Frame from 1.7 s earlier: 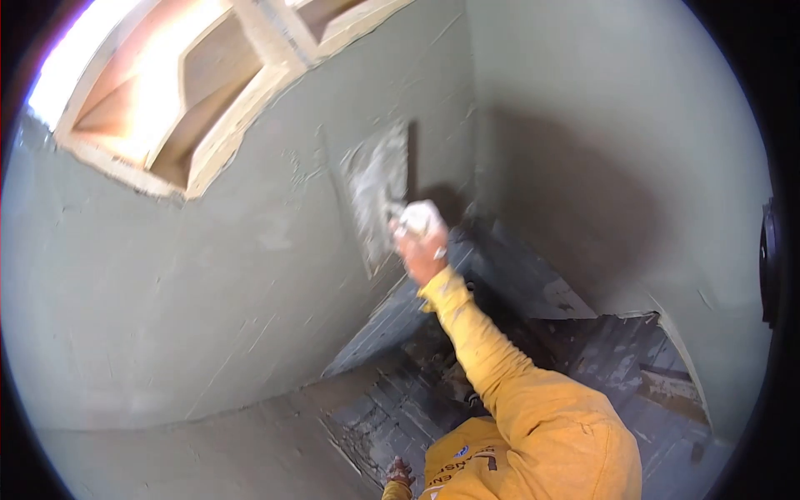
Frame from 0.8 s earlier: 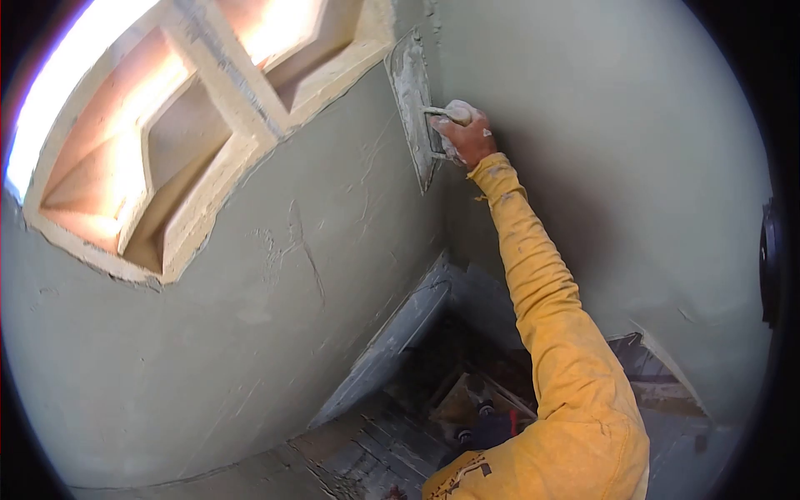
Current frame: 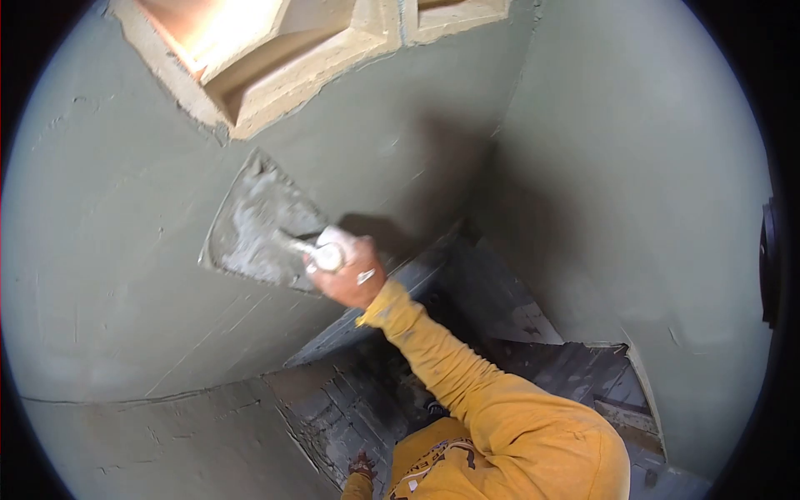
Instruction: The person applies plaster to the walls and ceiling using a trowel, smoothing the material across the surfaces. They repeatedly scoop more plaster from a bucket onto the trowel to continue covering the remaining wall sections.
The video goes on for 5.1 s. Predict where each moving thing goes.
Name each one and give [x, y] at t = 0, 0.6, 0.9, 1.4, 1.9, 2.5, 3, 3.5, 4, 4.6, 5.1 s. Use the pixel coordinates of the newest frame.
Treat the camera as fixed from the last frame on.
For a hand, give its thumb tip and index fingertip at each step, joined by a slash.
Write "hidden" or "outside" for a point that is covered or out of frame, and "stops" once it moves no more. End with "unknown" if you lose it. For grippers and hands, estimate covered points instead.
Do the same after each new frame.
rectangular steel finishing trowel: [272, 231] [365, 193] [348, 239] [464, 131] [227, 327] [257, 314] [347, 225] [225, 367] [312, 190] [397, 146] [184, 348]
left hand: [360, 449]/[363, 452] [359, 461]/[364, 464] [360, 452]/[361, 454] [363, 459]/[366, 463] [361, 462]/[367, 463] [360, 469]/[364, 470] [350, 471]/[355, 473] [346, 462]/[353, 463] [354, 460]/[361, 461] [358, 458]/[363, 461] [376, 469]/[373, 464]
right hand: [308, 262]/[321, 250] [398, 206]/[406, 191] [375, 242]/[382, 234] [475, 143]/[481, 151] [258, 332]/[265, 326] [285, 327]/[291, 316] [358, 239]/[367, 249] [250, 370]/[257, 364] [355, 214]/[350, 188] [406, 165]/[415, 173] [213, 365]/[217, 356]

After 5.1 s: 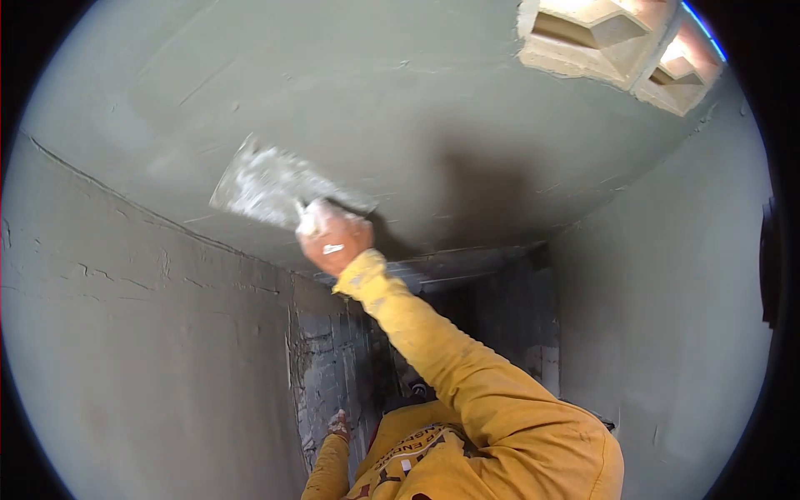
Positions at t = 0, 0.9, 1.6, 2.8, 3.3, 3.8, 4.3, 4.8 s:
rectangular steel finishing trowel: [285, 191] [388, 325] [506, 407] [472, 485] [378, 483] [371, 496] [374, 493] [385, 497]
left hand: [344, 415]/[342, 409] [266, 331]/[273, 339] unknown
right hand: [306, 223]/[315, 219] [382, 346]/[399, 347] [496, 429]/[501, 420] [456, 485]/[460, 484] [376, 484]/[379, 486] [370, 495]/[373, 494] [361, 490]/[366, 490] [373, 496]/[374, 499]

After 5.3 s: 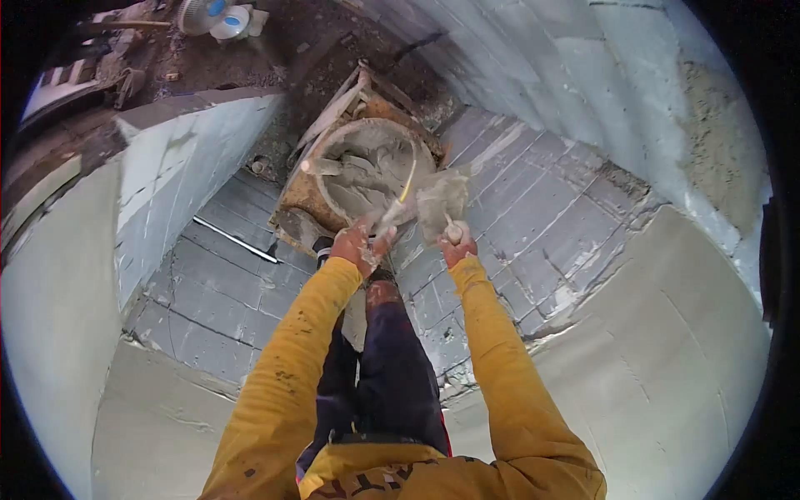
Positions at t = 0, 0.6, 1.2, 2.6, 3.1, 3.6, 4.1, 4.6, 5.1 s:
rectangular steel finishing trowel: [442, 206] [398, 201] [427, 228] [445, 207] [447, 211] [448, 168] [486, 236] [467, 270] [417, 171]
plaster bucket with wire handle: [374, 172] [380, 177] [375, 175] [372, 173] [372, 174] [373, 174] [372, 173] [396, 176] [397, 178]
left hand: [377, 232]/[374, 215] [300, 169]/[314, 161] [326, 167]/[325, 160] [325, 154]/[328, 161] [324, 177]/[326, 164] [328, 171]/[330, 168] [382, 203]/[373, 195] [445, 234]/[423, 219] [434, 247]/[423, 209]
right hand: [441, 236]/[451, 225] [414, 235]/[412, 227] [430, 255]/[438, 241] [458, 229]/[462, 223] [449, 223]/[454, 221] [460, 151]/[457, 157] [484, 247]/[489, 234] [463, 296]/[477, 276] [432, 212]/[441, 193]

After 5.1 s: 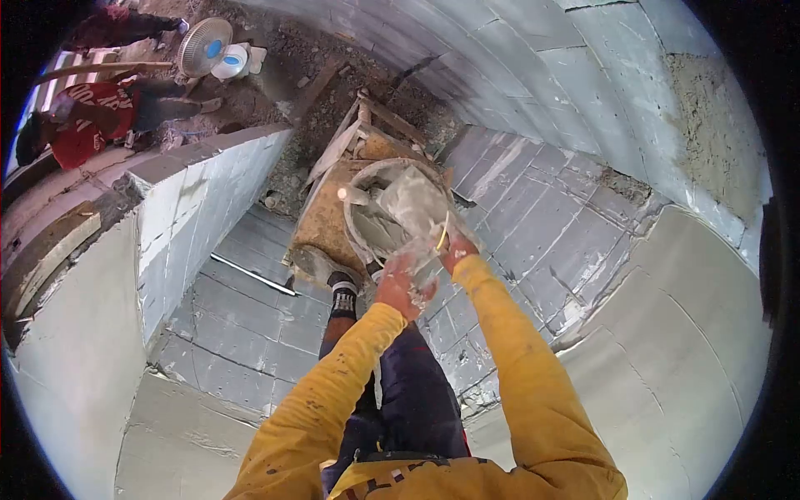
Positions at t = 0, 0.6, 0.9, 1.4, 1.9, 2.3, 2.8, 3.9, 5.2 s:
left hand: [432, 281]/[419, 247] [327, 373]/[316, 369] [354, 378]/[348, 373] [364, 375]/[358, 360] [357, 378]/[348, 364] [355, 386]/[343, 368] [267, 363]/[261, 356] [100, 425]/[103, 435] [319, 369]/[304, 359]
right hand: [433, 245]/[441, 225] [458, 270]/[461, 267] [470, 309]/[475, 310] [418, 309]/[426, 281] [406, 307]/[434, 300] [394, 303]/[411, 296] [401, 309]/[412, 291] [393, 320]/[400, 297] [431, 298]/[447, 284]

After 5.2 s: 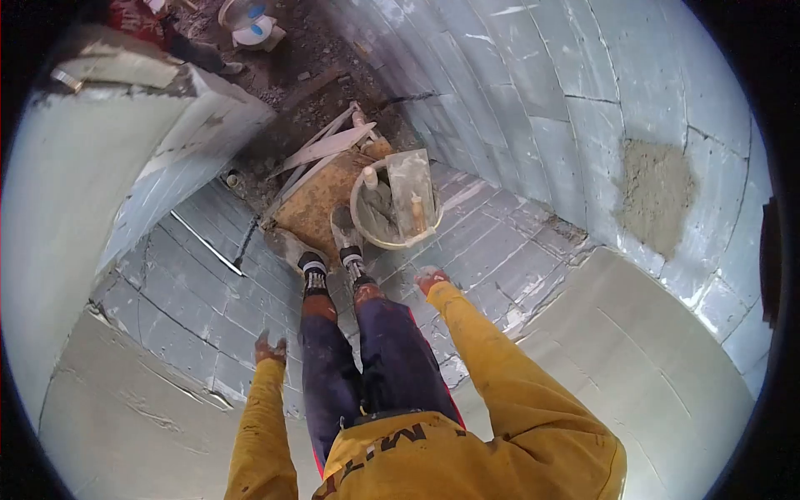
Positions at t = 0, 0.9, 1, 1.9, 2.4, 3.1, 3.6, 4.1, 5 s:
rectangular steel finishing trowel: [411, 194] [416, 218] [417, 223] [476, 199] [440, 169] [487, 202] [389, 180] [307, 218] [359, 183]
round-tipped mason's trowel with wooden handle: [376, 194] [376, 194] [376, 194] [376, 194] [376, 194] [376, 194] [371, 188] [365, 183] [422, 269]
left hand: [281, 340]/[265, 329] [377, 200]/[375, 190] [380, 186]/[374, 183] [407, 262]/[405, 255] [418, 276]/[413, 258] [418, 262]/[415, 245] [402, 236]/[390, 224] [311, 232]/[310, 237] [355, 187]/[361, 170]
right hand: [415, 277]/[426, 270] [436, 236]/[434, 231] [434, 240]/[429, 232] [489, 191]/[484, 196] [446, 150]/[448, 155] [510, 194]/[501, 202] [396, 237]/[400, 219] [366, 182]/[368, 170] [430, 307]/[439, 296]

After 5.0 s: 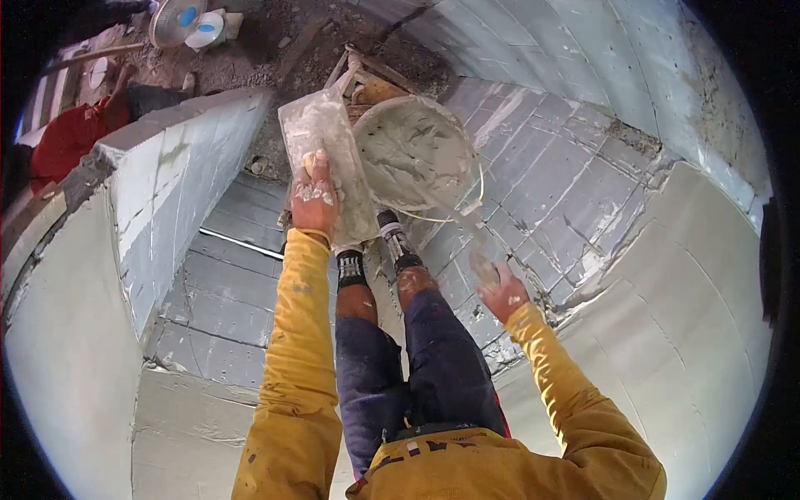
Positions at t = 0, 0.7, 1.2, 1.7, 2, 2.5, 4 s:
rectangular steel finishing trowel: [328, 165] [367, 188] [370, 247] [353, 235] [355, 244] [343, 237] [322, 197]
round-tipped mason's trowel with wooden handle: [465, 229] [417, 252] [438, 175] [439, 228] [424, 207] [449, 233] [460, 168]
left hand: [325, 172]/[323, 147] [365, 206]/[370, 176] [371, 250]/[359, 250] [348, 258]/[341, 231] [326, 254]/[329, 235] [327, 265]/[322, 230] [325, 231]/[323, 214]
right hand: [478, 287]/[490, 269] [481, 266]/[479, 251] [479, 223]/[480, 205] [500, 248]/[497, 235] [498, 227]/[491, 209] [519, 244]/[512, 227] [503, 219]/[506, 194]

